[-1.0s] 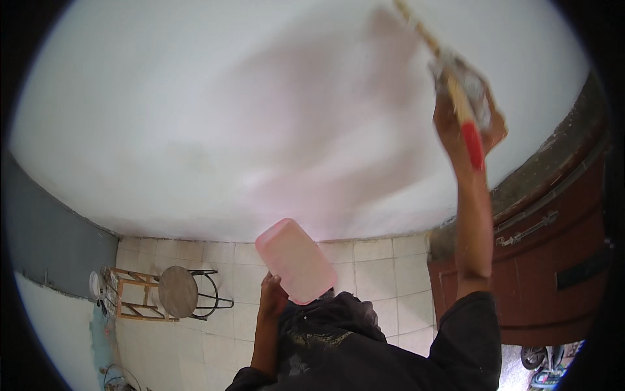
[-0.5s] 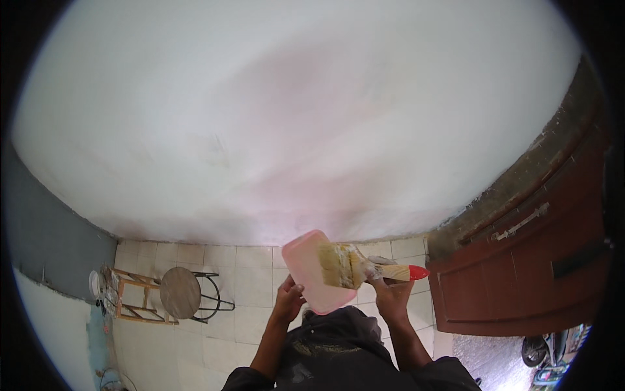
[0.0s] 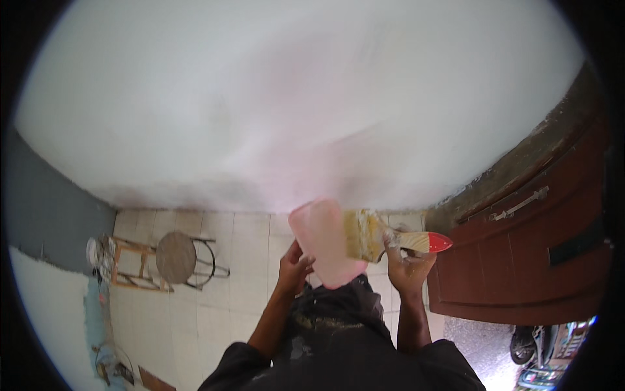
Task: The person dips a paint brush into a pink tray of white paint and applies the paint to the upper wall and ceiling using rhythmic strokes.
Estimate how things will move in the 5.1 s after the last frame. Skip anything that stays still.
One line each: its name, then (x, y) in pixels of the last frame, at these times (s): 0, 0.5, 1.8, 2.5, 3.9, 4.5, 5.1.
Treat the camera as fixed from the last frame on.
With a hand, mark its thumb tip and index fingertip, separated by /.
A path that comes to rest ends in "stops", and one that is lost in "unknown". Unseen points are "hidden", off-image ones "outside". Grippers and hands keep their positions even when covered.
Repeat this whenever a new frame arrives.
pink plastic paint tray: (327, 243) (368, 239) (357, 233) (336, 213) (316, 217) (315, 221) (315, 223)
wide paint brush with red-tipped handle: (389, 238) (404, 235) (402, 223) (436, 112) (373, 107) (383, 75) outside
left hand: (314, 257)/(307, 236) (361, 259)/(344, 232) (343, 250)/(338, 230) (320, 225)/(319, 213) (301, 234)/(299, 223) (299, 236)/(300, 226) (299, 239)/(299, 227)
right hand: (388, 239)/(393, 231) (397, 235)/(401, 227) (412, 215)/(398, 213) (438, 122)/(443, 111) (376, 115)/(371, 101) (386, 89)/(384, 71) outside

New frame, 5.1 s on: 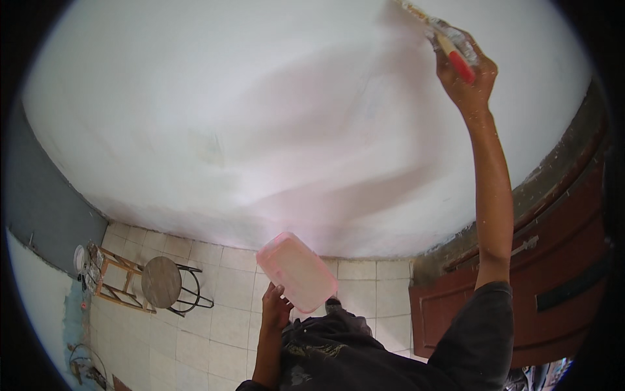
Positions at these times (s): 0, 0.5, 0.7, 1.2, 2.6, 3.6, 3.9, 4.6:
pink plastic paint tray: (297, 273) (298, 269) (305, 273) (313, 273) (317, 273) (318, 288) (341, 298) (435, 286)
wide paint brush with red-tipped handle: (436, 32) (367, 151) (436, 62) (369, 180) (441, 43) (385, 270) (401, 293) (472, 283)
left hand: (280, 287)/(281, 275) (282, 285)/(284, 270) (288, 288)/(290, 272) (294, 286)/(295, 274) (300, 287)/(300, 273) (302, 298)/(300, 286) (324, 306)/(323, 295) (431, 302)/(417, 282)
right hand: (433, 52)/(438, 33) (372, 162)/(366, 144) (439, 78)/(441, 62) (374, 190)/(366, 180) (452, 57)/(450, 43) (389, 271)/(393, 264) (407, 291)/(405, 288) (469, 286)/(472, 278)

